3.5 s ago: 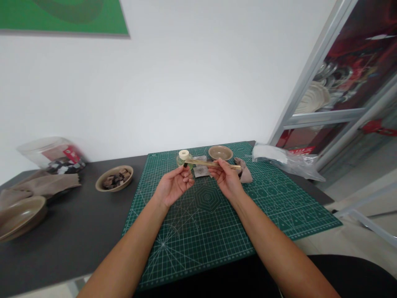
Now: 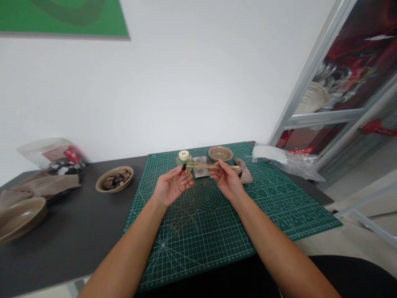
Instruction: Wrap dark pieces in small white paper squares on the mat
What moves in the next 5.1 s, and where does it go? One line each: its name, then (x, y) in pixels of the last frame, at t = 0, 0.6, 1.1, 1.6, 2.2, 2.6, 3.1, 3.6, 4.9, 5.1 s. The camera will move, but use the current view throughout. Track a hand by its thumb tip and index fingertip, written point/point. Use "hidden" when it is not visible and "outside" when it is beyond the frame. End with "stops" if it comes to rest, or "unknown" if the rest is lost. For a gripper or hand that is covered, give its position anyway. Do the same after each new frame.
bunch of thin wooden reed sticks: (212, 166) (214, 163) (214, 167) (212, 168) (213, 167) (214, 166) (213, 166) (211, 167) (219, 163) (216, 154)
small dark piece: (184, 167) (189, 165) (188, 166) (188, 168) (188, 168) (187, 167) (188, 168) (188, 169) (176, 160) (173, 161)
left hand: (184, 169)/(181, 174) (190, 170)/(189, 169) (190, 169)/(190, 167) (192, 171)/(190, 165) (191, 170)/(188, 164) (191, 169)/(188, 164) (191, 169)/(188, 164) (191, 170)/(188, 164) (180, 163)/(178, 160) (177, 163)/(174, 160)
right hand: (217, 160)/(216, 164) (220, 159)/(219, 162) (218, 160)/(216, 164) (217, 161)/(215, 164) (217, 161)/(216, 164) (217, 161)/(216, 164) (218, 160)/(216, 164) (217, 160)/(216, 164) (222, 157)/(220, 160) (215, 148)/(214, 153)

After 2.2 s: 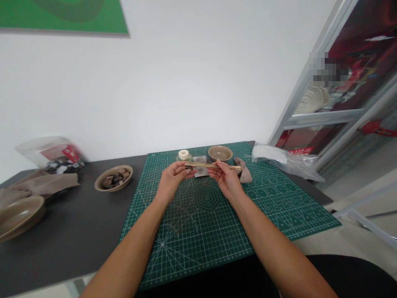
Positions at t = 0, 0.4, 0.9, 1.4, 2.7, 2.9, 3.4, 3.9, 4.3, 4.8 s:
bunch of thin wooden reed sticks: (212, 166) (214, 166) (213, 166) (211, 167) (219, 162) (216, 153) (191, 136) (178, 144) stops
small dark piece: (188, 167) (187, 166) (187, 167) (187, 169) (175, 160) (172, 160) (176, 162) (182, 163) (193, 163) (207, 159)
left hand: (191, 169)/(188, 164) (191, 169)/(188, 163) (191, 169)/(188, 163) (191, 169)/(188, 163) (180, 163)/(178, 159) (177, 162)/(174, 160) (181, 165)/(178, 162) (186, 167)/(183, 161) (192, 172)/(189, 159) (192, 171)/(193, 166)
right hand: (217, 161)/(215, 164) (217, 160)/(215, 164) (218, 160)/(215, 163) (217, 159)/(215, 164) (222, 157)/(219, 160) (215, 148)/(214, 152) (186, 137)/(188, 143) (189, 157)/(190, 158) (196, 161)/(195, 164) (218, 153)/(215, 154)

